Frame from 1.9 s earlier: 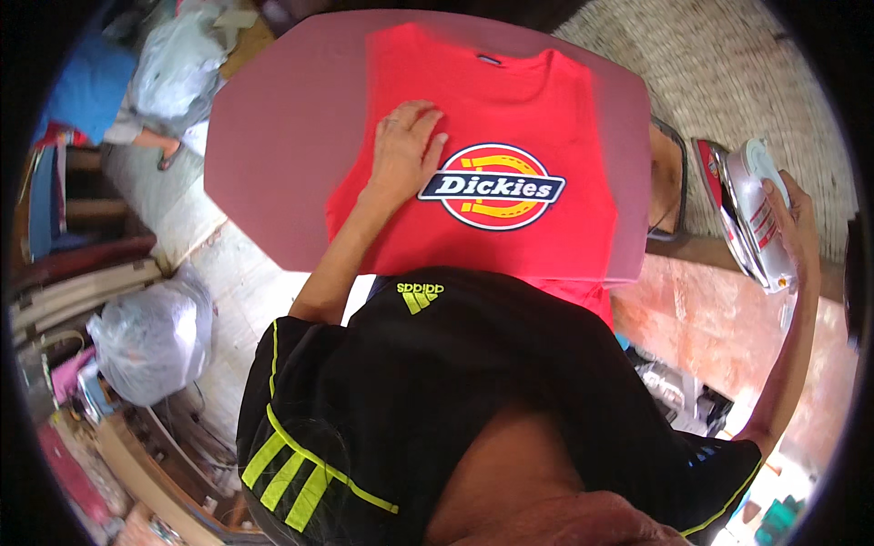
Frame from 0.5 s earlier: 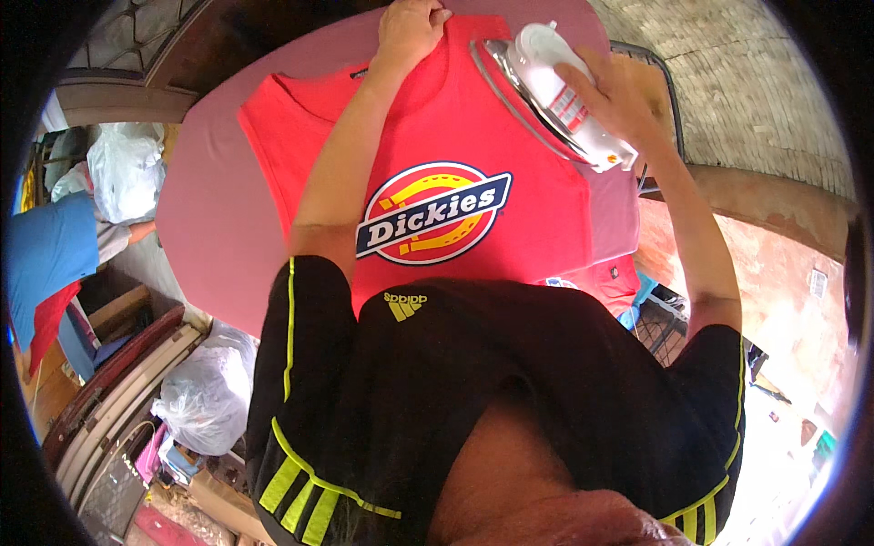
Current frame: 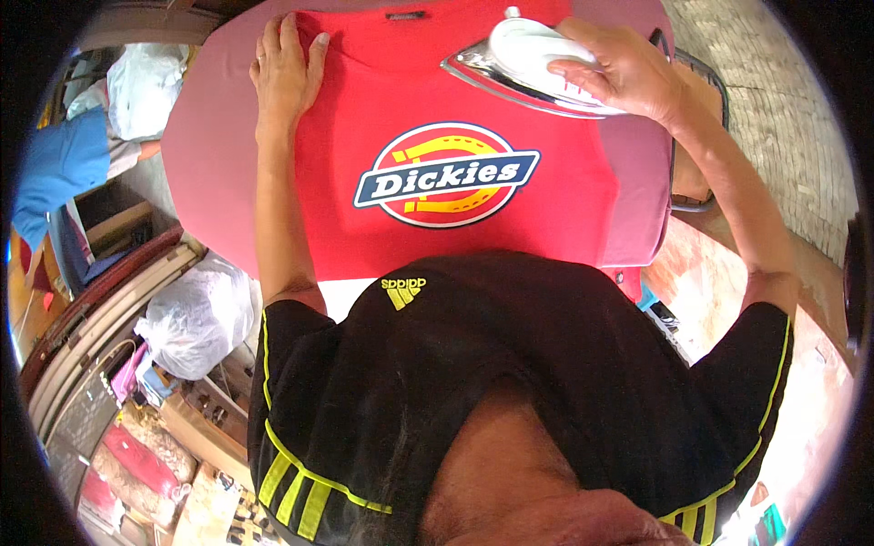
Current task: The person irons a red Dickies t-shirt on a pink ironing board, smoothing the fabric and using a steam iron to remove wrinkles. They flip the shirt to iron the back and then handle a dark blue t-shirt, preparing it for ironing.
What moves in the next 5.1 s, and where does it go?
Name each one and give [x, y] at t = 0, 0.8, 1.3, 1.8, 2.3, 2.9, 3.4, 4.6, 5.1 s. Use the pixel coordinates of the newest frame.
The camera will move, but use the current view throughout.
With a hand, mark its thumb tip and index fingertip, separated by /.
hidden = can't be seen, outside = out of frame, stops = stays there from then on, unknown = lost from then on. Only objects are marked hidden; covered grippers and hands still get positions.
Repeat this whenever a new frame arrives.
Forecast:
white clothes iron: [533, 68] [399, 52] [329, 37] [681, 212] [714, 188] [708, 137] [714, 167] stops
red Dickies sleeveless shirt: [444, 153] [444, 153] [444, 153] [444, 153] [444, 153] [436, 142] [452, 128] [488, 417] [583, 351]
left hand: [323, 27]/[300, 14] [296, 18]/[292, 9] [261, 44]/[262, 35] [258, 49]/[255, 38] [270, 195]/[261, 189] [297, 197]/[279, 206] [309, 218]/[288, 219] [332, 374]/[338, 355] [602, 278]/[607, 272]
right hand: [555, 66]/[556, 42] [390, 12]/outside outside [718, 155]/[716, 143] [740, 164]/[734, 159] [734, 114]/[750, 108] [615, 216]/[627, 218] [564, 449]/[573, 444] [619, 421]/[624, 416]

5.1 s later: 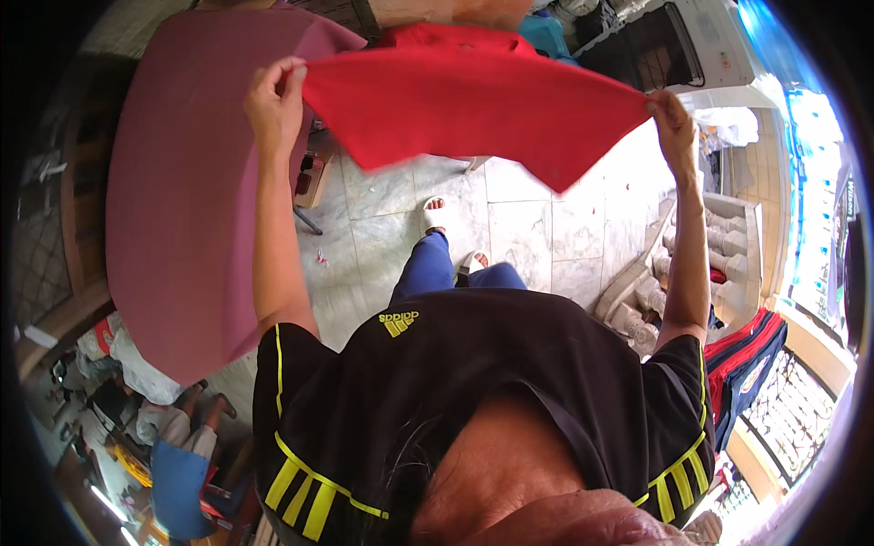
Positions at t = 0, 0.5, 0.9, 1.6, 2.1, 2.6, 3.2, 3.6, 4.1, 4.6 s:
red Dickies sleeveless shirt: [471, 109] [461, 88] [460, 96] [450, 96] [427, 95] stops
dark blue Dickies sleeveless shirt: [278, 300] [278, 300] [278, 300] [278, 300] [278, 300] [267, 299] [254, 298] [252, 301] [271, 351] [329, 363]
left hand: [298, 73]/[297, 67] [352, 127]/[349, 130] [360, 145]/[343, 140] [410, 120]/[405, 103] [398, 185]/[376, 176] [347, 278]/[344, 279] [294, 306]/[294, 316] [289, 306]/[293, 307] [283, 323]/[298, 333] [317, 354]/[294, 364]
right hand: [652, 106]/[649, 97] [561, 159]/[563, 156] [554, 170]/[554, 166] [484, 83]/[482, 67] [481, 122]/[476, 108] [316, 184]/[302, 191] [201, 233]/[189, 207] [200, 229]/[187, 202] [281, 298]/[238, 286] [313, 337]/[301, 348]

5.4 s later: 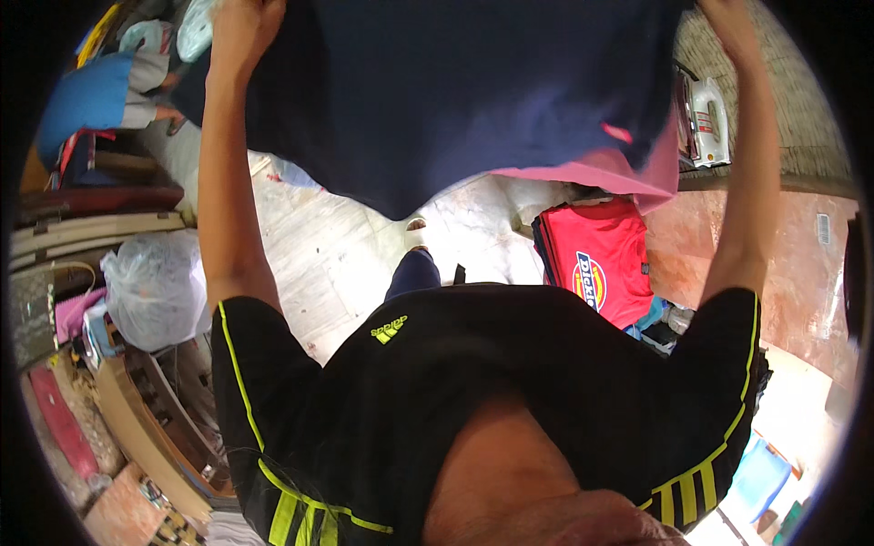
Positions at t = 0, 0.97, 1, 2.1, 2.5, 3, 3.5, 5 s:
dark blue Dickies sleeveless shirt: [451, 96] [463, 23] [467, 19] [146, 325] [99, 405] [186, 373] [122, 224] [481, 50]
left hand: outside [447, 107]/[428, 77] [433, 104]/[420, 73] [151, 453]/[139, 432] [246, 491]/[238, 489] [263, 474]/[261, 481] [143, 394]/[131, 394] [553, 164]/[591, 131]
right hand: outside [592, 23]/[584, 12] [593, 13]/[583, 4] [115, 66]/[108, 81] [234, 139]/[221, 141] [251, 80]/[256, 76] [148, 43]/[144, 38] outside

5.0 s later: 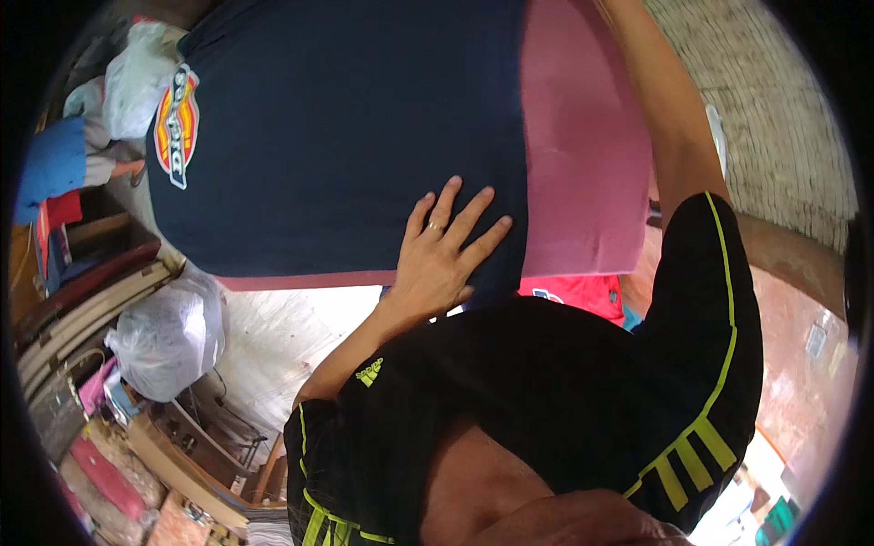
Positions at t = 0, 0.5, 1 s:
dark blue Dickies sleeveless shirt: [348, 143] [418, 138] [398, 169]
left hand: [463, 265]/[508, 223] [575, 259]/[614, 229] [538, 245]/[549, 215]
right hand: outside outside [532, 83]/[534, 48]

